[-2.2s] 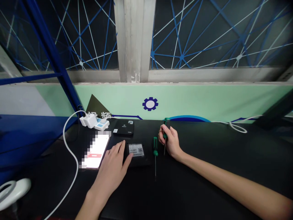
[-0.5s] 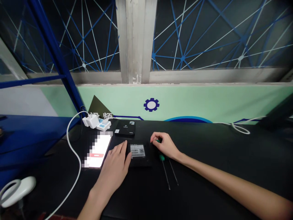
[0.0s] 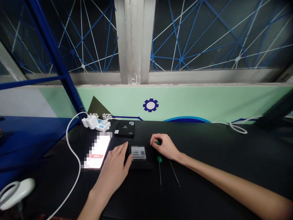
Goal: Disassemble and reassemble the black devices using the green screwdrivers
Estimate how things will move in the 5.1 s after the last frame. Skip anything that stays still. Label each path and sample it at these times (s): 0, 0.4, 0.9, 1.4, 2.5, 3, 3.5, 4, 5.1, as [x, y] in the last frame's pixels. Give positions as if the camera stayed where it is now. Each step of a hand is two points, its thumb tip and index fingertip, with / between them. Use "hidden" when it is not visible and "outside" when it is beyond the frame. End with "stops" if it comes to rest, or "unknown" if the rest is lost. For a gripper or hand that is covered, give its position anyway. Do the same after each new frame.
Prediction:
black set-top box: [139, 156] [139, 156] [139, 154] [140, 145] [137, 154] [138, 153] [136, 155] [133, 154] [138, 151]
left hand: [131, 154]/[129, 143] [131, 154]/[128, 142] [131, 152]/[126, 144] [125, 143]/[126, 140] [125, 147]/[126, 152] [123, 148]/[126, 154] [125, 150]/[127, 147] [123, 150]/[124, 146] [126, 153]/[128, 140]
right hand: [156, 144]/[153, 147] [153, 143]/[149, 142] [147, 163]/[144, 140] [149, 148]/[147, 137] [149, 176]/[144, 161] [149, 165]/[142, 155] [148, 169]/[141, 157] [147, 158]/[142, 154] [150, 161]/[140, 150]

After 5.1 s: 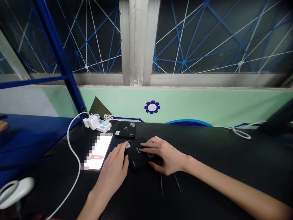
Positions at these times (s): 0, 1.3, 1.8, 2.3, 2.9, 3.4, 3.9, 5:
black set-top box: [139, 153] [144, 143] [146, 136] [148, 132] stops
black set-top box: [125, 130] [125, 130] [125, 130] [128, 131] [129, 134] [129, 139] [129, 143] [143, 157]
left hand: [126, 155]/[129, 142] [129, 152]/[133, 146] [130, 141]/[133, 131] [134, 144]/[136, 133] [136, 142]/[138, 138] [133, 141]/[132, 135] [130, 137]/[128, 133] [138, 153]/[135, 144]
right hand: [151, 164]/[141, 152] [151, 154]/[146, 149] [151, 144]/[148, 141] [154, 142]/[150, 136] [156, 140]/[152, 136] [157, 140]/[167, 141] [156, 144]/[165, 147] [162, 142]/[170, 145]

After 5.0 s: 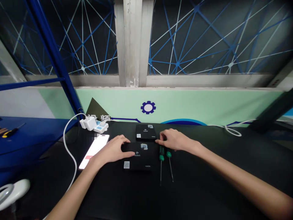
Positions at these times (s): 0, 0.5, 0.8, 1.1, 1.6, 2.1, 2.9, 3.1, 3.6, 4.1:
black set-top box: [138, 156] [137, 156] [137, 156] [137, 156] [141, 154] [142, 151] [140, 146] [138, 147] [138, 155] [138, 156]
left hand: [134, 153]/[131, 144] [133, 142]/[132, 144] [124, 129]/[114, 138] [121, 129]/[110, 140] [121, 135]/[110, 142] [121, 130]/[111, 140] [120, 129]/[109, 142] [120, 129]/[109, 141] [121, 130]/[113, 140] [130, 132]/[126, 142]
right hand: [157, 141]/[165, 144] [152, 144]/[155, 143] [147, 161]/[143, 140] [146, 169]/[140, 142] [148, 166]/[142, 140] [148, 159]/[143, 137] [147, 149]/[141, 137] [149, 150]/[142, 142] [149, 171]/[146, 161] [149, 178]/[144, 164]

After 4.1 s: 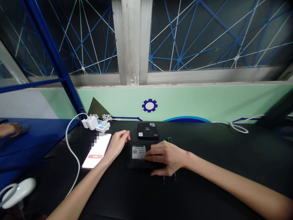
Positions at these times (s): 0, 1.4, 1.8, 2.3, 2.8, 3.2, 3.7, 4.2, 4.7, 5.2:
green-handled screwdriver: [175, 177] [172, 154] [169, 151] [168, 150] [168, 151] [169, 149] [164, 133] [157, 129] [153, 130] [151, 133]
black set-top box: [140, 155] [141, 161] [140, 158] [141, 155] [141, 153] [141, 154] [142, 156] stops
left hand: [131, 131]/[128, 141] [137, 149]/[131, 149] [139, 153]/[134, 146] [139, 163]/[135, 141] [139, 159]/[135, 139] [140, 154]/[136, 141] [141, 156]/[137, 144] [140, 152]/[134, 145] [139, 148]/[133, 146] [139, 149]/[134, 146]
right hand: [152, 176]/[146, 163] [169, 143]/[167, 141] [163, 139]/[165, 138] [163, 138]/[165, 138] [163, 140]/[165, 138] [164, 137]/[165, 137] [163, 121]/[162, 120] [162, 120]/[162, 116] [156, 125]/[154, 118] [146, 141]/[152, 140]

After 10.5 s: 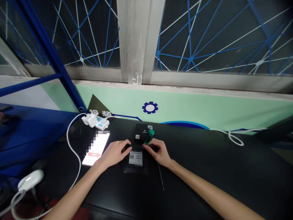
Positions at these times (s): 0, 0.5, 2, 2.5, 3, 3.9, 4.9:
green-handled screwdriver: [148, 141] [148, 143] [149, 142] [148, 140] [148, 141] [151, 141] [158, 144]
right hand: [144, 145]/[144, 149] [143, 147]/[146, 149] [144, 146]/[145, 149] [145, 145]/[144, 147] [143, 145]/[148, 148] [148, 145]/[146, 148] [152, 142]/[149, 144]

